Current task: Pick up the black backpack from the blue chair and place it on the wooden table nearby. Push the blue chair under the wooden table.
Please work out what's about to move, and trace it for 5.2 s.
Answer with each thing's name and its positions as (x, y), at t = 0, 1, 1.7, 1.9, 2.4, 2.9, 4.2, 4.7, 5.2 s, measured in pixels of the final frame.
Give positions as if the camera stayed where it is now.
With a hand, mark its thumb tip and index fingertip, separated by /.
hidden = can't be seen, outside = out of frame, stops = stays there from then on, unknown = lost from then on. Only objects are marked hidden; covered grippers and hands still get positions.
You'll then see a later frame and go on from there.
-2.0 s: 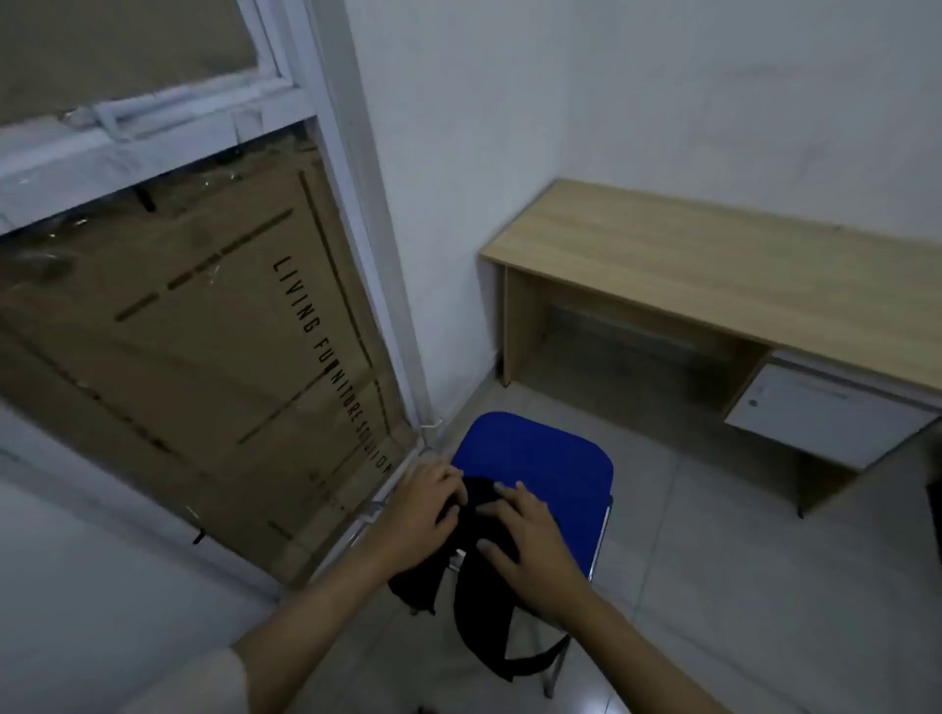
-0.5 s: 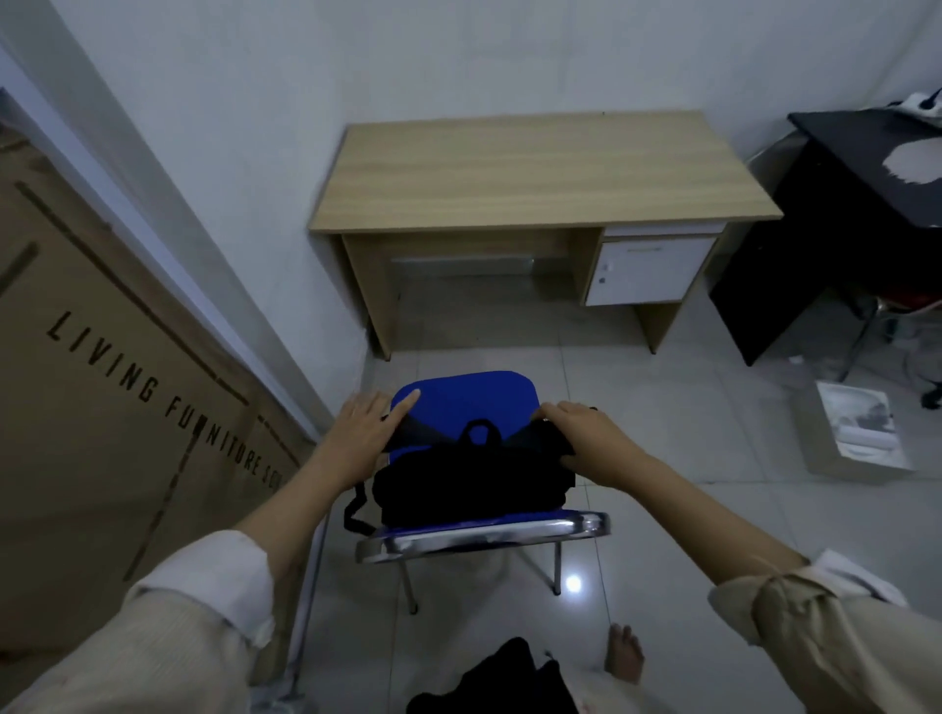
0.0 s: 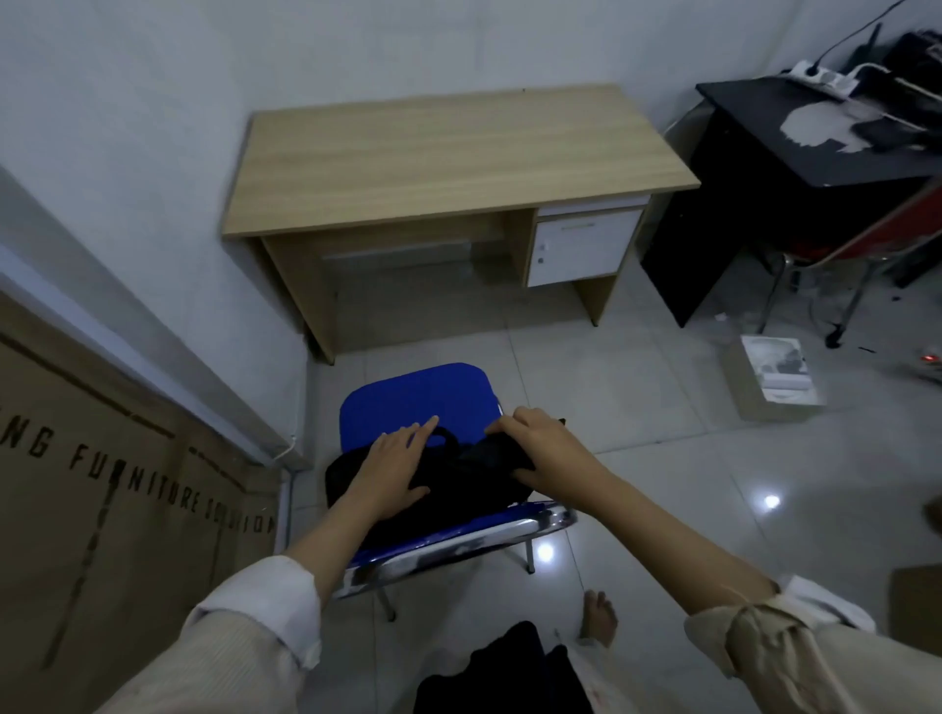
black backpack with orange zipper pulls: (453, 483) (445, 456) (616, 308) (657, 271) (671, 187) (581, 82) (378, 22) (369, 46) (346, 91)
left hand: (429, 489)/(433, 414) (441, 388)/(449, 381) (583, 215)/(584, 209) (622, 182)/(624, 177) (654, 102)/(654, 100) outside (377, 115)/(389, 122) (300, 95)/(297, 89) (300, 125)/(281, 119)
right hand: (511, 466)/(489, 431) (526, 452)/(523, 383) (654, 305)/(655, 243) (683, 300)/(685, 234) (653, 226)/(679, 157) (592, 110)/(582, 78) (392, 7)/outside (391, 64)/(392, 62) (422, 125)/(444, 90)

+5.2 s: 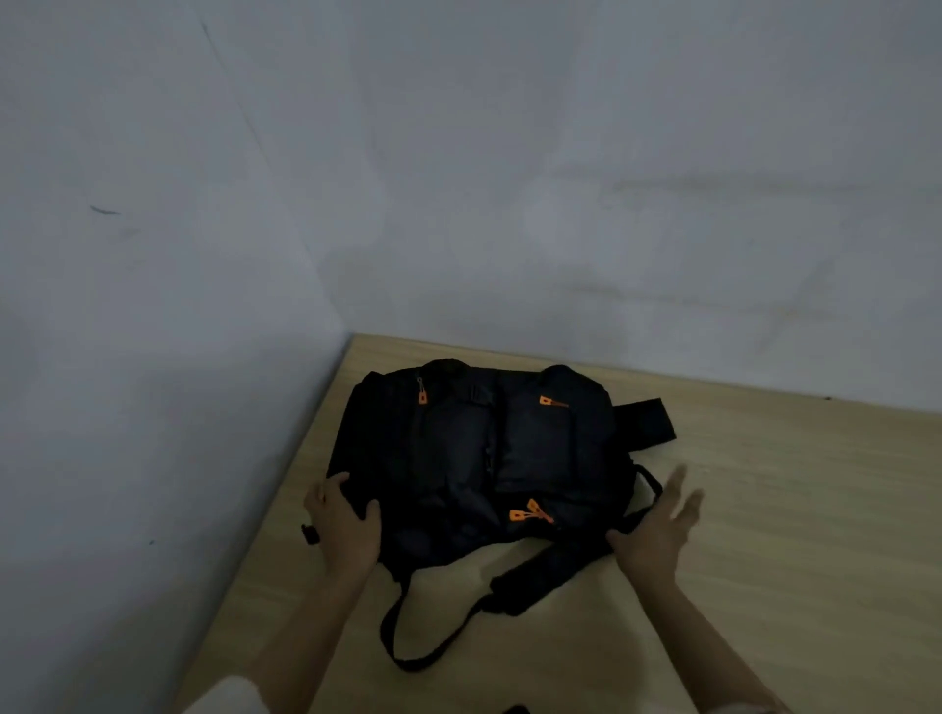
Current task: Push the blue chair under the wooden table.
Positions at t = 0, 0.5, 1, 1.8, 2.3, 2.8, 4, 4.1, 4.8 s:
black backpack with orange zipper pulls: (478, 456) (467, 455) (446, 421) (448, 423) (417, 420) (428, 419) stops
left hand: (374, 500)/(346, 474) (388, 486)/(345, 442) (391, 486)/(393, 485) (384, 482)/(392, 432) (335, 496)/(345, 425) (386, 573)/(388, 508) outside outside outside
right hand: (611, 532)/(681, 474) (525, 535)/(542, 443) (474, 493)/(485, 433) (488, 499)/(505, 429) (460, 491)/(472, 422) (559, 577)/(549, 511) outside outside unknown

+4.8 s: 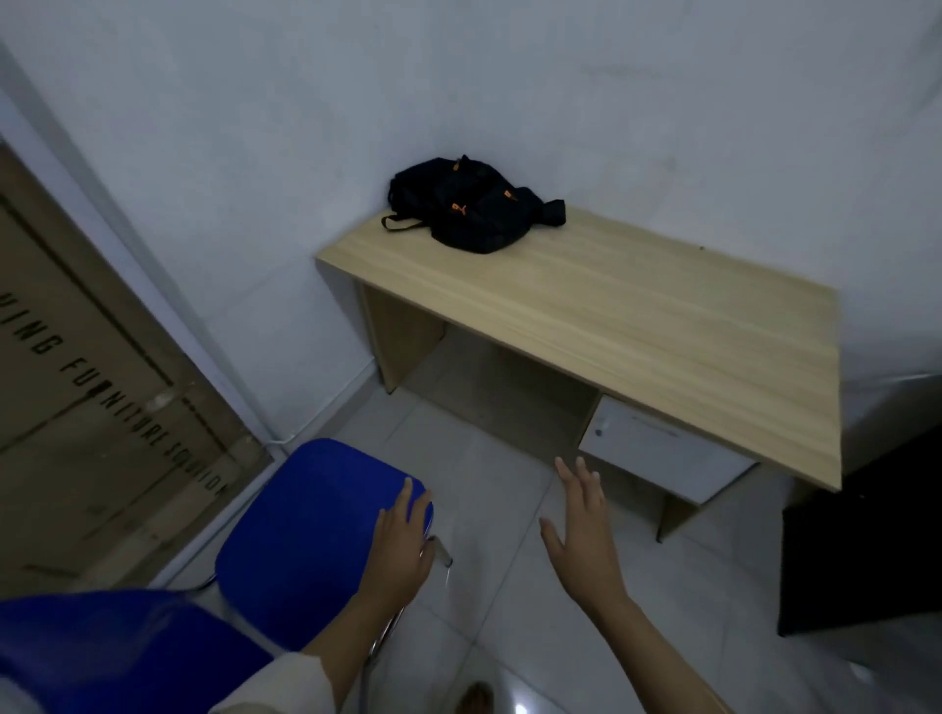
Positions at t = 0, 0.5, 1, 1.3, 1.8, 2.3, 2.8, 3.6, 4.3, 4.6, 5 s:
blue chair with chrome frame: (302, 552) (302, 552) (302, 552) (302, 552) (343, 545) (366, 515) (401, 478) (442, 434) (470, 410) (476, 408) (496, 425)
left hand: (432, 533)/(424, 486) (366, 701)/(368, 627) (69, 705)/(113, 626) outside/(40, 659) (29, 651)/(67, 626) (95, 586)/(123, 562) (198, 497)/(216, 485) (313, 402)/(325, 391) (387, 339)/(395, 328) (405, 313)/(414, 303) (421, 319)/(436, 303)
right hand: (544, 515)/(562, 461) outside/(490, 638) outside/(214, 679) outside/(62, 655) (88, 699)/(101, 666) (146, 632)/(153, 612) (242, 535)/(249, 518) (341, 431)/(358, 422) (421, 358)/(437, 353) (441, 330)/(457, 324) (467, 329)/(487, 316)

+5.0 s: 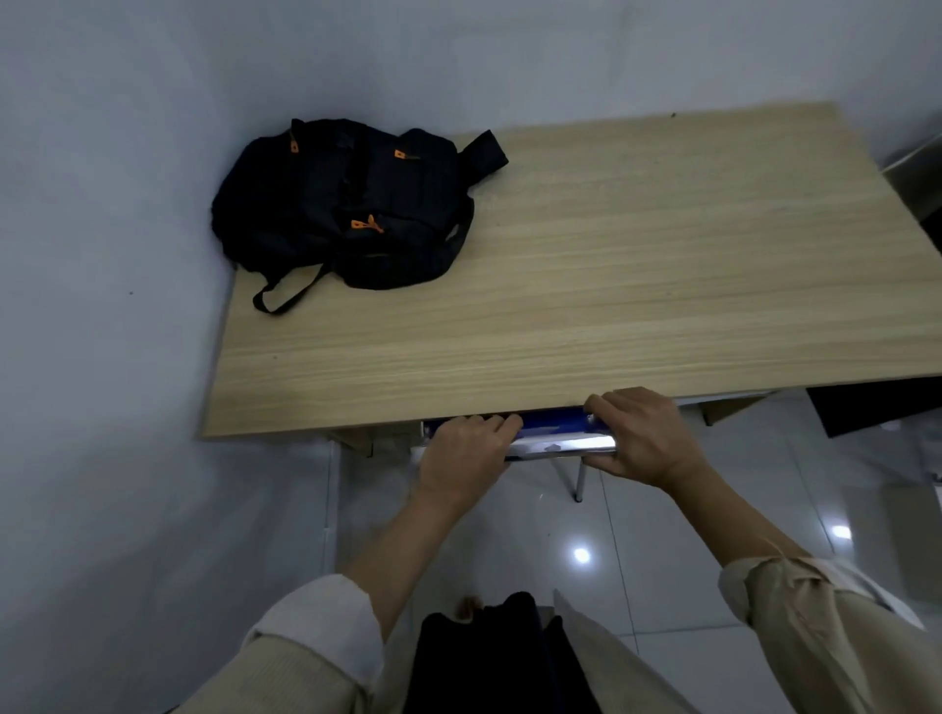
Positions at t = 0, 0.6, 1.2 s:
left hand: (492, 468)/(502, 435) (509, 466)/(510, 431) (510, 474)/(518, 383)
right hand: (581, 451)/(599, 417) (582, 450)/(604, 417) (600, 456)/(609, 417)

